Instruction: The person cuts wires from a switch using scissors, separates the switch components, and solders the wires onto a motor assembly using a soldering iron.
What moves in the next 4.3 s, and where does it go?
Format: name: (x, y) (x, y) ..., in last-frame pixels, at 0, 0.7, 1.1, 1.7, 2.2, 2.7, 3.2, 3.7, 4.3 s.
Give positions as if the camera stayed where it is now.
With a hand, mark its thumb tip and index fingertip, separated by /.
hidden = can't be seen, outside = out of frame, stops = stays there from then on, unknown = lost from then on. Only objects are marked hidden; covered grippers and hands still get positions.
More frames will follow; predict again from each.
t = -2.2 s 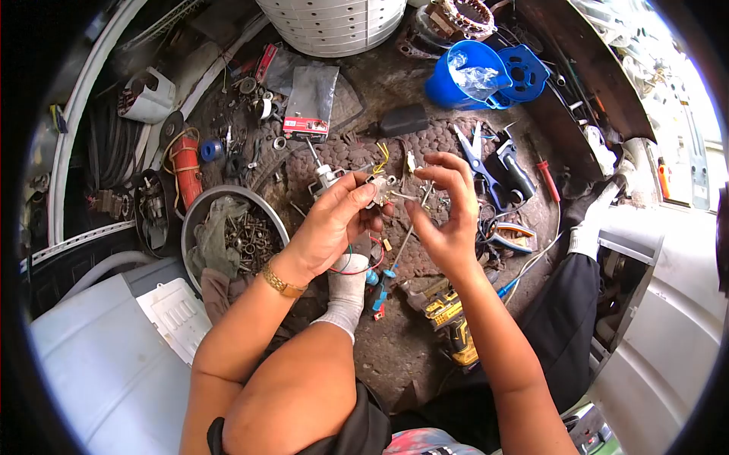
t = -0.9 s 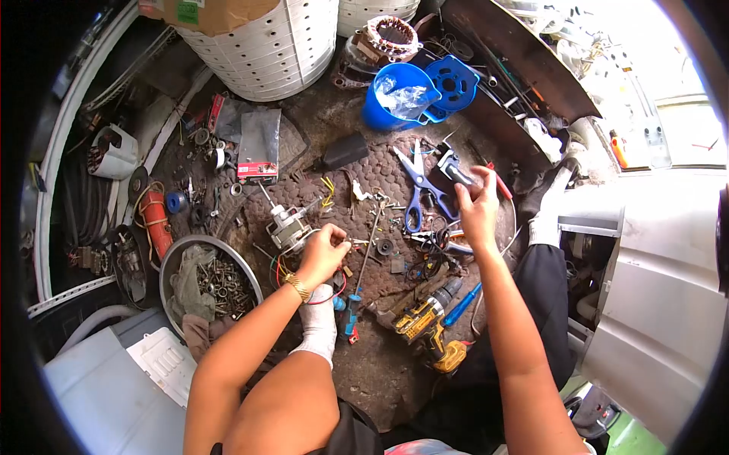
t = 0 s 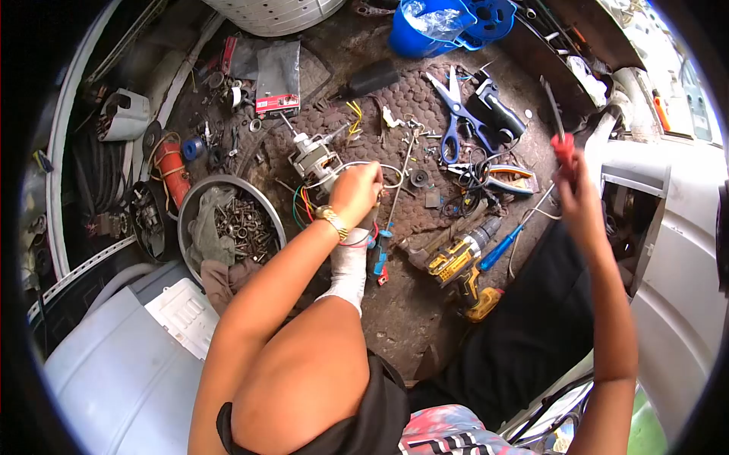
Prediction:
red-handled soldering iron: (563, 144) (455, 194) (460, 184) (460, 196) (453, 193) (422, 209) (413, 212) stops
red wire: (355, 245) (360, 238) (364, 236) (355, 237) (366, 235) stops
left hand: (379, 184)/(376, 180) (367, 192)/(368, 187) (383, 201)/(374, 187) (354, 190)/(369, 185) (362, 214)/(377, 204) (373, 201)/(370, 196) stops
right hand: (555, 174)/(565, 159) (473, 219)/(480, 200) (480, 209)/(487, 191) (488, 215)/(491, 199) (482, 213)/(482, 196) (445, 229)/(434, 212) (436, 232)/(425, 215) (431, 233)/(424, 217) (432, 236)/(419, 218)

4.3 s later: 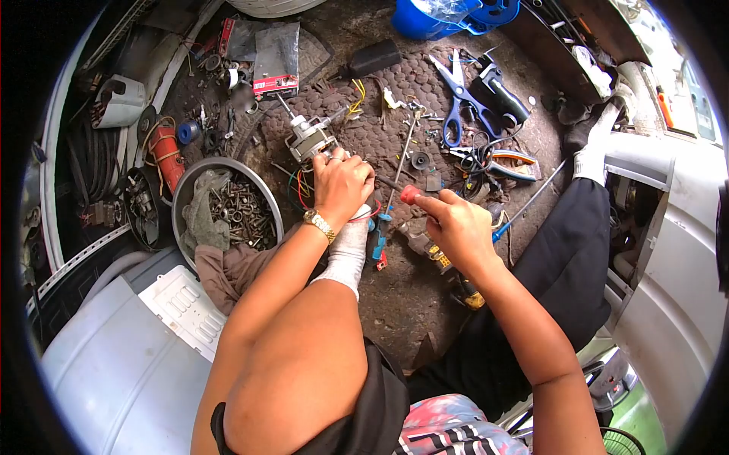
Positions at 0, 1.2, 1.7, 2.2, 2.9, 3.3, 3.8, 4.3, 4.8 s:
red-handled soldering iron: (409, 195) (407, 192) (406, 193) (405, 193) (411, 193) (406, 195) (399, 199) (400, 201) (440, 177)
red wire: (367, 216) (365, 216) (365, 216) (366, 216) (350, 220) stops
left hand: (371, 181)/(368, 178) (370, 180)/(368, 177) (372, 180)/(369, 176) (371, 177)/(369, 174) (366, 142)/(361, 139) (368, 136)/(362, 132) (361, 145)/(359, 140) (364, 165)/(360, 160) (349, 152)/(352, 147)
right hand: (434, 218)/(421, 200) (430, 214)/(421, 198) (430, 213)/(420, 200) (423, 208)/(422, 197) (433, 211)/(433, 199) (428, 212)/(427, 198) (424, 224)/(414, 209) (422, 226)/(419, 211) (442, 205)/(456, 187)

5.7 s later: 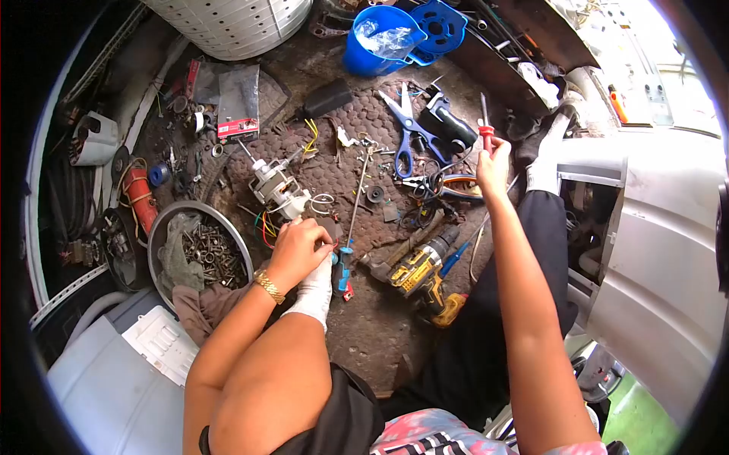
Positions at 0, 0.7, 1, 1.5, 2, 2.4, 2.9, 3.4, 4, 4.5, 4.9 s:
red-handled soldering iron: (486, 132) (481, 110) stops
red wire: (333, 247) (320, 226) (315, 226) (319, 214) (318, 212) (318, 212) (310, 212) (323, 241) (331, 239) stops
left hand: (328, 248)/(321, 243) (301, 213)/(306, 217) (290, 202)/(303, 213) (307, 206)/(308, 210) (307, 211)/(311, 217) (308, 218)/(302, 213) (297, 220)/(296, 222) (319, 224)/(314, 224) (329, 222)/(321, 225) stops
right hand: (485, 148)/(494, 139) (331, 206)/(330, 178) (325, 212)/(320, 200) (326, 214)/(326, 209) (329, 208)/(326, 197) (327, 208)/(330, 209) (325, 212)/(333, 206) (328, 257)/(326, 248) (333, 255)/(329, 245) (337, 250)/(332, 242) (340, 208)/(336, 202)

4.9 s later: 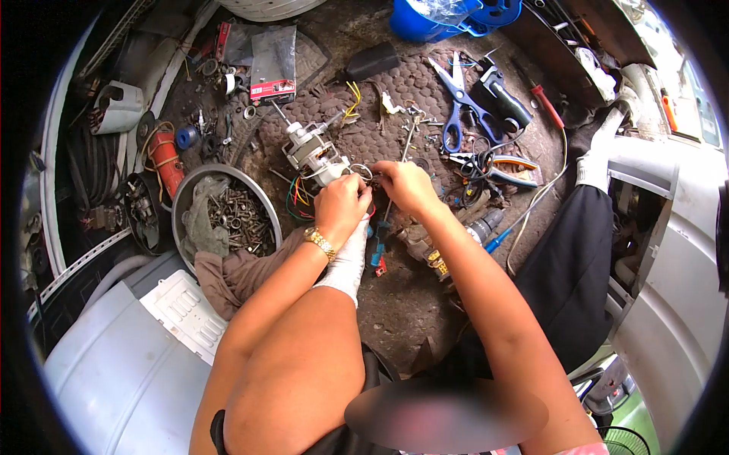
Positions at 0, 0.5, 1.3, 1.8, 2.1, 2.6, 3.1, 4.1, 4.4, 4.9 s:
red wire: (372, 210) (371, 212) (366, 219) (368, 217) (357, 221) (361, 220) (362, 220) (355, 222) (358, 221) (364, 218)
left hand: (367, 190)/(359, 192) (368, 192)/(361, 189) (370, 173)/(365, 171) (370, 170)/(364, 167) (374, 168)/(369, 161) (369, 188)/(366, 177) (369, 181)/(369, 175) (362, 193)/(365, 185) (359, 198)/(363, 192) (361, 200)/(362, 195)

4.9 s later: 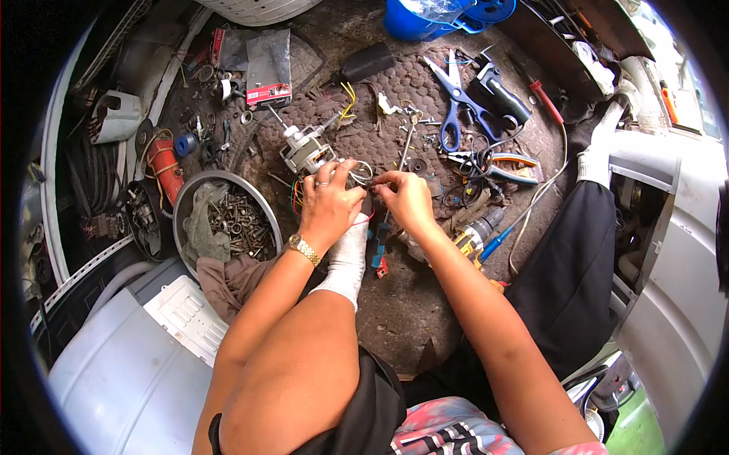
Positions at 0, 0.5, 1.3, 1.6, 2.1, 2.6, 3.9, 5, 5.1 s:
blue solder spool: (186, 144) (186, 144) (186, 144) (186, 144) (186, 144) (186, 144) (186, 144) (328, 100) (329, 99)
red wire: (363, 221) (363, 220) (345, 220) stops
left hand: (359, 203)/(360, 197) (355, 204)/(357, 197) (326, 202)/(340, 194) (329, 200)/(344, 193) (322, 199)/(340, 186) (337, 207)/(353, 183) (213, 121)/(199, 116) (332, 104)/(335, 86) (337, 104)/(334, 95)
right hand: (378, 190)/(377, 183) (380, 188)/(377, 181) (382, 205)/(368, 188) (379, 205)/(363, 188) (386, 206)/(370, 187) (379, 203)/(372, 184) (527, 139)/(524, 128) (539, 107)/(560, 89) (542, 103)/(553, 94)

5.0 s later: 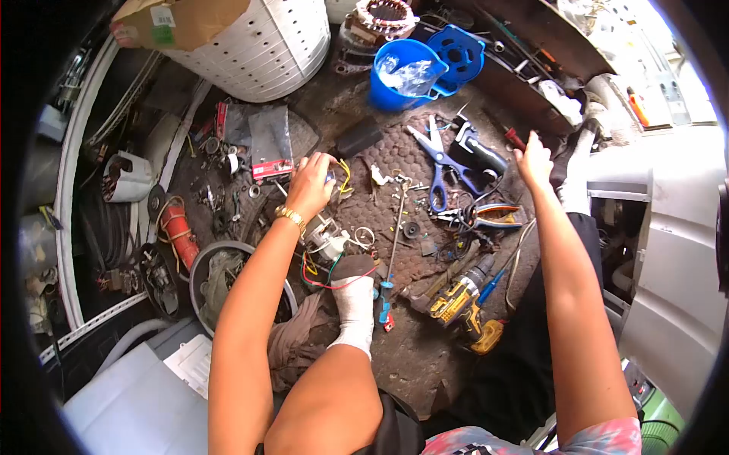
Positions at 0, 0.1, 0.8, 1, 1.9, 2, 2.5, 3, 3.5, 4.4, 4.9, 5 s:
red-handled soldering iron: (511, 135) (511, 134) (468, 233) (447, 237) (419, 242) stops
left hand: (332, 180)/(333, 163) (336, 179)/(333, 171) (359, 216)/(357, 214) (377, 257)/(378, 249) (361, 244)/(361, 240) stops
right hand: (515, 152)/(532, 131) (518, 149)/(527, 138) (487, 239)/(487, 228) (460, 243)/(466, 231) (427, 243)/(436, 237) (428, 243)/(436, 237) (426, 244)/(437, 239) (426, 246)/(435, 238) stops

